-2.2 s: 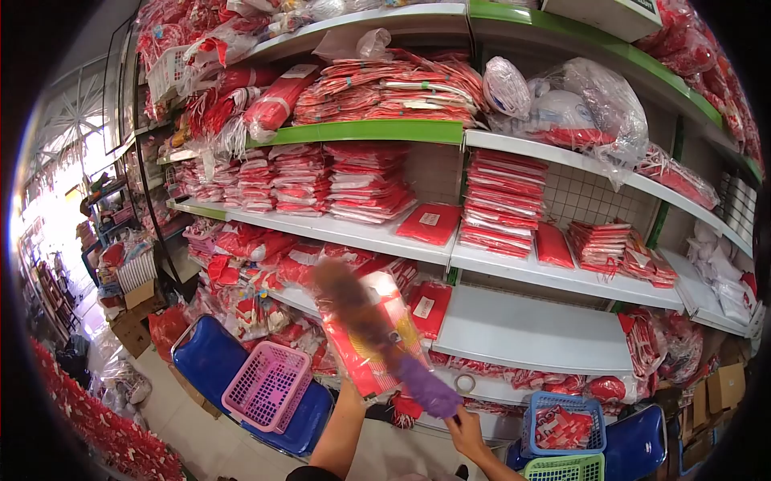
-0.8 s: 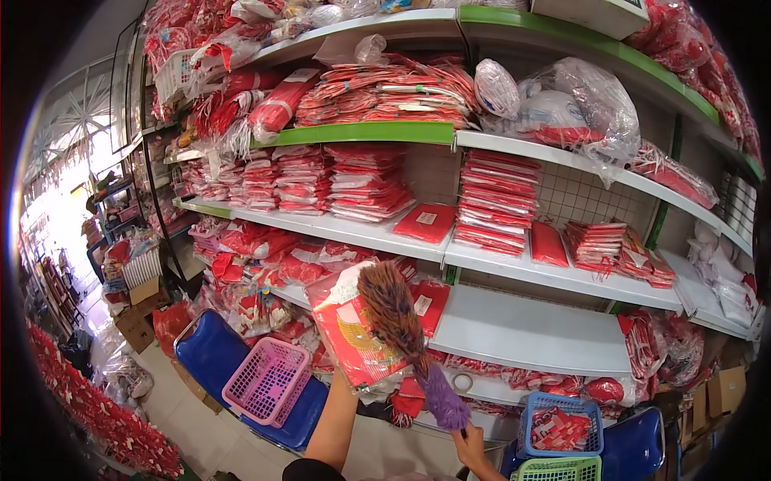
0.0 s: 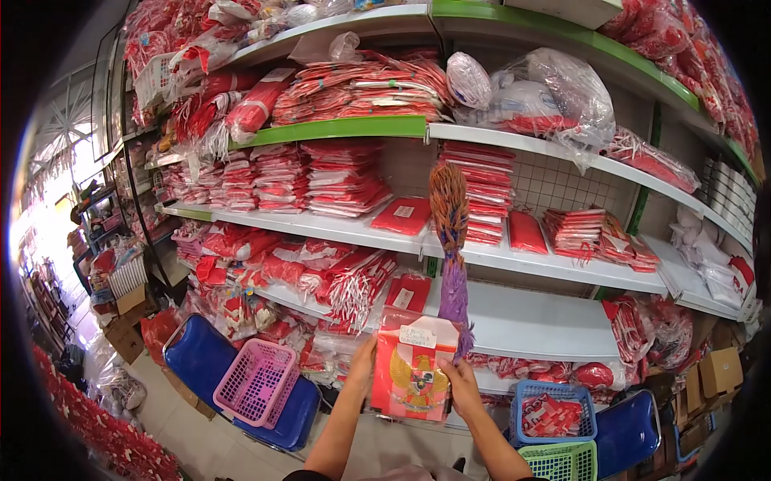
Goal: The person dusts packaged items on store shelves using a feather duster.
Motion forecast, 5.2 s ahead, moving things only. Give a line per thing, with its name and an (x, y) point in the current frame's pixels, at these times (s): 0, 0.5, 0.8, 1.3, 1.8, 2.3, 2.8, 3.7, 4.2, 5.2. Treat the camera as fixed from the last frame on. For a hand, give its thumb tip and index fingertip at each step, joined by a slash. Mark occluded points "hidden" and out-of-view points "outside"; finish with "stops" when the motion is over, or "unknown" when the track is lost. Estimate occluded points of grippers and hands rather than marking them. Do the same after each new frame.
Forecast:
brown and purple feather duster: (453, 271) (370, 315) (400, 354) (413, 323) (379, 388) (398, 355) (417, 358) (524, 343) (532, 321) (549, 325)
red packet with golden eagle emblem and white label: (413, 367) (408, 364) (364, 358) (379, 353) (380, 327) (401, 334) (396, 339) (479, 353) (514, 353) (587, 349)
left hand: (379, 337)/(387, 331) (382, 351)/(396, 342) (366, 339)/(385, 331) (373, 335)/(391, 329) (365, 324)/(382, 318) (385, 328)/(402, 325) (381, 338)/(399, 336) (474, 332)/(493, 336) (509, 327)/(527, 333) (579, 331)/(573, 324)
right hand: (440, 363)/(438, 363) (402, 387)/(411, 376) (434, 417)/(441, 410) (441, 394)/(444, 389) (441, 427)/(447, 425) (447, 408)/(452, 406) (451, 418)/(456, 415) (532, 400)/(536, 397) (541, 357)/(546, 350) (614, 334)/(598, 332)

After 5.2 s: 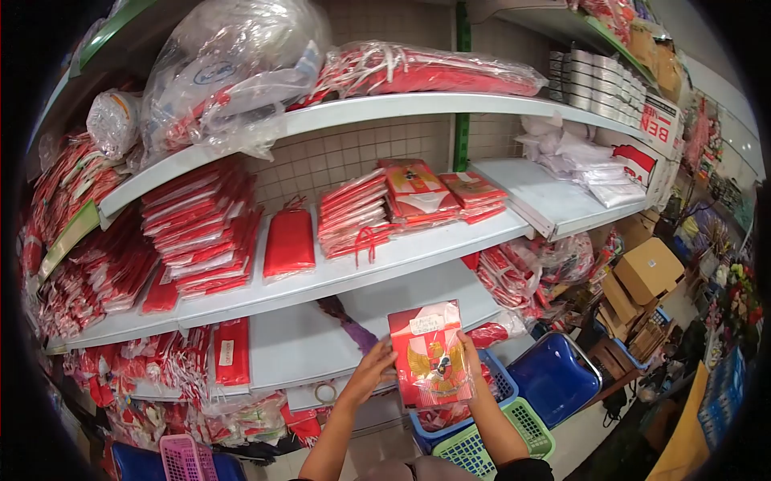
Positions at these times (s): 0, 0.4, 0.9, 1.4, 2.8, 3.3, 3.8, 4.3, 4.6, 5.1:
red packet with golden eagle emblem and white label: (430, 355) (463, 331) (487, 216) (470, 184) stops
red packet printed 17 AGUST: (443, 415) (443, 415) (443, 415) (443, 415) (443, 415) (442, 396) (432, 394) (452, 365) (364, 363) (300, 383)
left hand: (395, 354)/(391, 337) (450, 337)/(447, 310) (477, 212)/(468, 188) (478, 200)/(474, 190) (452, 401)/(453, 392) (424, 426)/(417, 403) (423, 417)/(414, 401) (413, 364)/(437, 372) (334, 351)/(353, 347) (270, 373)/(283, 375)
right hand: (459, 331)/(434, 333) (501, 327)/(492, 312) (521, 242)/(528, 217) (498, 193)/(495, 187) (471, 398)/(471, 393) (436, 410)/(444, 407) (448, 403)/(449, 399) (477, 382)/(479, 372) (407, 374)/(405, 368) (372, 361)/(378, 350)

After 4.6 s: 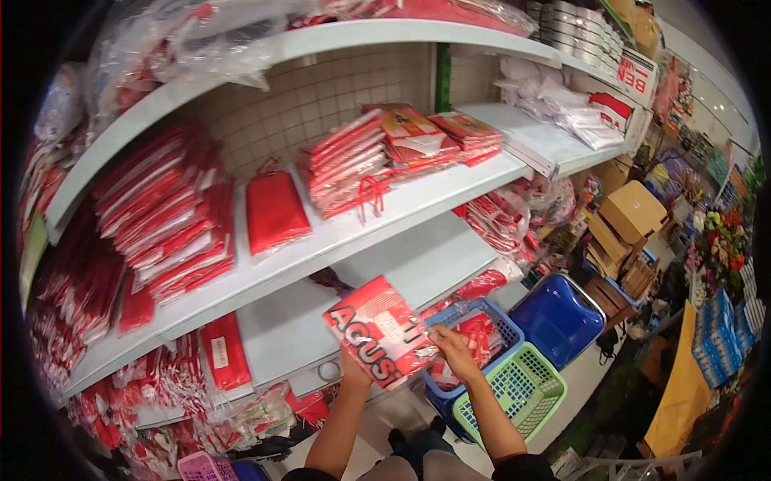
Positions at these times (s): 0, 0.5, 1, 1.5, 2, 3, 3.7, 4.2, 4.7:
brown and purple feather duster: (345, 292) (349, 302) (330, 413) (347, 441) outside outside outside outside outside
red packet printed 17 AGUST: (382, 333) (300, 386) (290, 440) outside outside outside outside outside outside
left hand: (347, 326)/(367, 318) (279, 369)/(295, 368) (262, 417)/(273, 404) (277, 478)/(299, 469) outside outside outside outside outside
right hand: (433, 336)/(427, 331) (380, 328)/(385, 315) (412, 415)/(408, 398) (426, 453)/(420, 435) outside/(405, 471) outside outside outside outside

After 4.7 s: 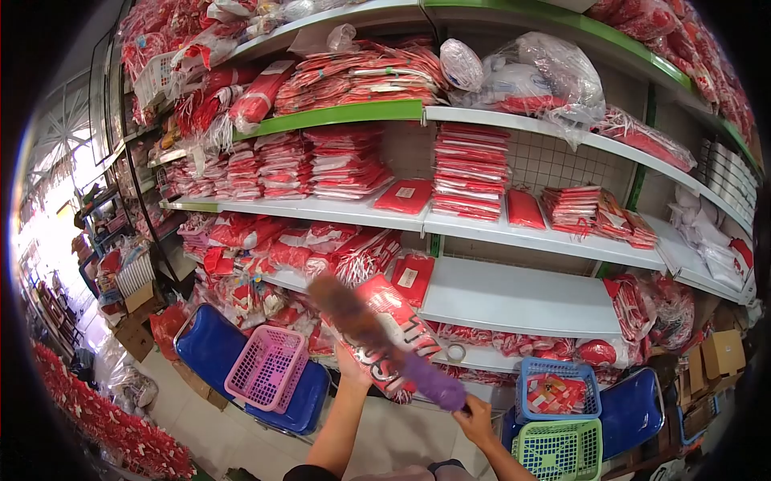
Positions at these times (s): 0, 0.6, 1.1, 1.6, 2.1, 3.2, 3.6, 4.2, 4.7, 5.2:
brown and purple feather duster: (408, 364) (471, 311) (426, 299) (401, 350) (372, 389) (415, 361) (434, 354) (492, 349) (515, 358) (547, 300)
red packet printed 17 AGUST: (385, 334) (412, 350) (417, 358) (373, 359) (374, 343) (386, 356) (390, 355) (465, 337) (520, 344) (530, 316)
left hand: (335, 325)/(353, 322) (366, 323)/(393, 318) (382, 346)/(387, 340) (354, 349)/(383, 342) (350, 348)/(379, 341) (362, 349)/(392, 343) (366, 346)/(395, 339) (441, 331)/(466, 329) (491, 325)/(510, 326) (504, 301)/(521, 305)
right hand: (454, 410)/(459, 401) (472, 381)/(472, 375) (431, 381)/(433, 364) (432, 413)/(438, 401) (434, 429)/(440, 418) (442, 425)/(447, 411) (459, 419)/(465, 409) (524, 402)/(530, 388) (552, 397)/(558, 382) (553, 344)/(560, 329)

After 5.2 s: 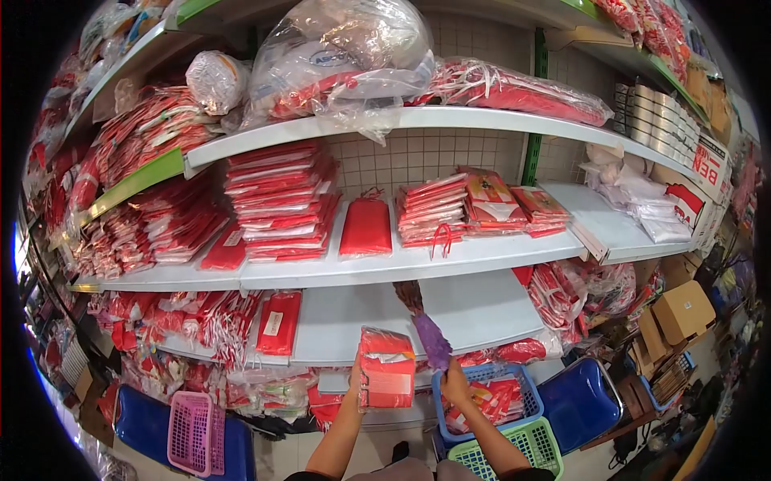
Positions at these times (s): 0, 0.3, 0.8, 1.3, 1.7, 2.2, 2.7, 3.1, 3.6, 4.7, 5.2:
red packet printed 17 AGUST: (387, 369) (393, 361) (428, 362) (472, 395) (483, 376) (520, 300) (550, 187) (540, 198) stops
left hand: (354, 353)/(382, 349) (361, 336)/(388, 334) (412, 342)/(418, 327) (462, 406)/(462, 388) (476, 384)/(476, 365) (503, 310)/(503, 281) (538, 190)/(536, 181) (539, 184)/(536, 181) (548, 245)/(549, 222) (448, 445)/(453, 423) (451, 434)/(447, 415)
right hand: (445, 377)/(451, 357) (430, 364)/(434, 345) (433, 365)/(433, 348) (506, 395)/(491, 392) (514, 415)/(526, 382) (555, 321)/(563, 298) (578, 201)/(574, 179) (565, 204)/(557, 192) (561, 253)/(566, 239) (475, 442)/(475, 440) (471, 413)/(485, 415)

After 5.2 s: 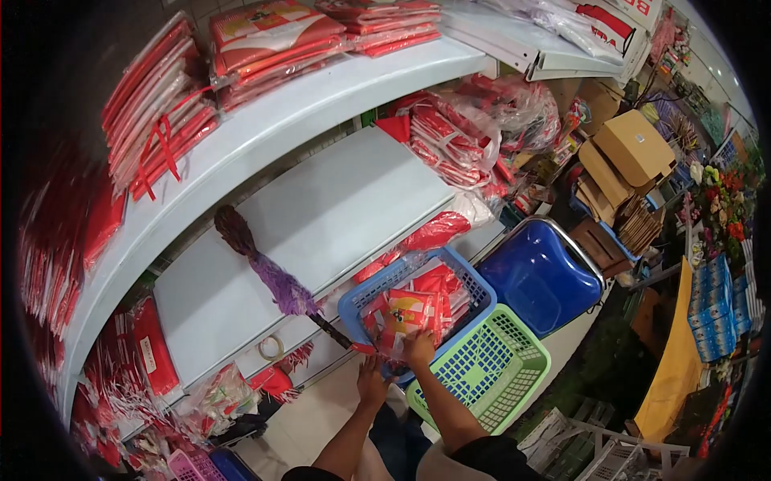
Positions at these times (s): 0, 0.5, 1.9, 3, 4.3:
brown and purple feather duster: (276, 280) (276, 280) (254, 289) (254, 424) outside
red packet with golden eagle emblem: (407, 321) (400, 328) (230, 381) (225, 425) outside
left hand: (396, 378)/(378, 356) (396, 378)/(379, 354) (194, 375)/(205, 354) (197, 427)/(205, 415) outside/(175, 475)
right hand: (407, 337)/(426, 332) (413, 341)/(420, 332) (299, 328)/(303, 305) (358, 455)/(363, 439) outside

